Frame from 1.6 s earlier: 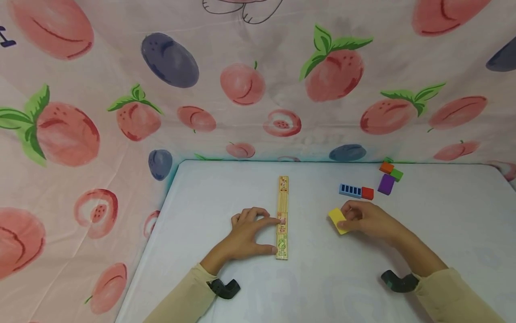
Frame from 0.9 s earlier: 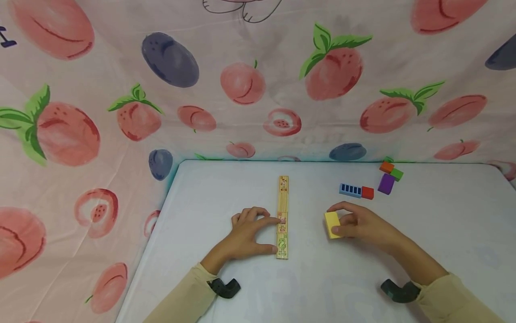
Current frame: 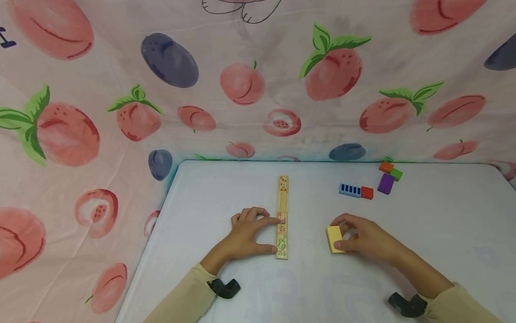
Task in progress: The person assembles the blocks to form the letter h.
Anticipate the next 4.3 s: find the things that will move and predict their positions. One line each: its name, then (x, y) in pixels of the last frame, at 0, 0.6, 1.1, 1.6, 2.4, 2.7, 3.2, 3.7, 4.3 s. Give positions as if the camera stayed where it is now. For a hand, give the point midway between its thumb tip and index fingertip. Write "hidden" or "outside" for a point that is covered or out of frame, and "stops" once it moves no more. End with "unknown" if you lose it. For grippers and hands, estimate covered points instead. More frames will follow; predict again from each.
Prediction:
right hand: (332, 236) (333, 241) (333, 244) stops

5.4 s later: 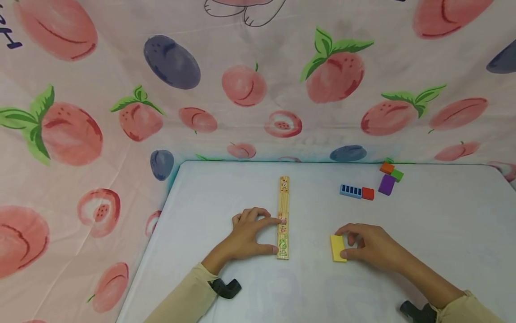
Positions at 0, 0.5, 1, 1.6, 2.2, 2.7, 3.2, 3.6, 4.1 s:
right hand: (338, 246) (338, 246) (338, 246) (346, 222) (358, 190) (356, 188) (356, 191) (356, 192) (355, 197)

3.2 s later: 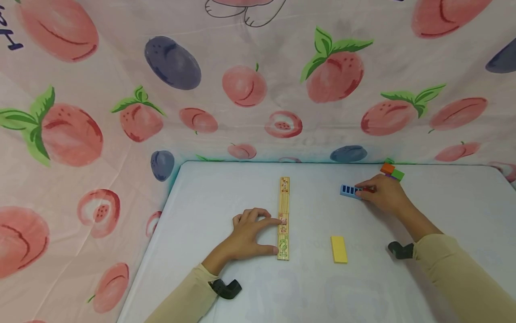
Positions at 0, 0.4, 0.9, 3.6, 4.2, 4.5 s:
blue ribbed block: (351, 191) (351, 192) (350, 194) (335, 219) stops
right hand: (356, 191) (357, 193) (355, 198) (336, 214) (336, 219) (336, 219)

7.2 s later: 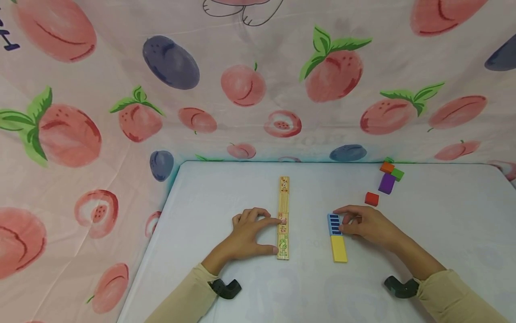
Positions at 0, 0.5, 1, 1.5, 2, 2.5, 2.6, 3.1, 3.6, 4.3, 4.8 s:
right hand: (336, 221) (336, 221) (336, 221) (336, 220) (337, 218) (348, 204) (349, 202) (380, 178) (393, 175) (392, 178) (391, 178)

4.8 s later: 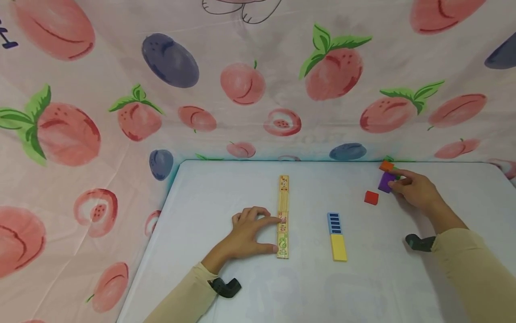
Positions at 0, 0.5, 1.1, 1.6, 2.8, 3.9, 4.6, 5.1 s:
purple block: (387, 182) (386, 183) (389, 188) (392, 191) (368, 193) (325, 205) (315, 211) (313, 210)
right hand: (390, 177) (388, 179) (393, 182) (393, 186) (369, 195) (329, 204) (319, 210) (317, 209)

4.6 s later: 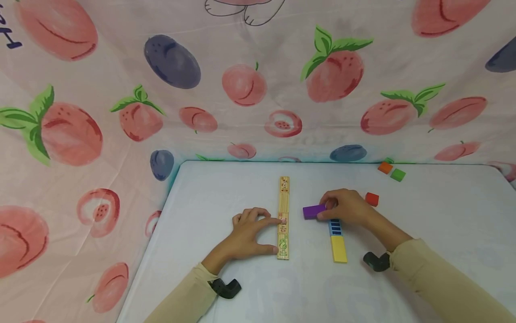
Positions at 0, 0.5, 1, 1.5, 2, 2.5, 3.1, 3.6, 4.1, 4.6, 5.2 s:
purple block: (315, 212) (313, 211) (313, 211) (308, 211) (305, 210) (304, 210) (300, 209) stops
right hand: (319, 211) (317, 210) (319, 207) (314, 207) (312, 205) stops

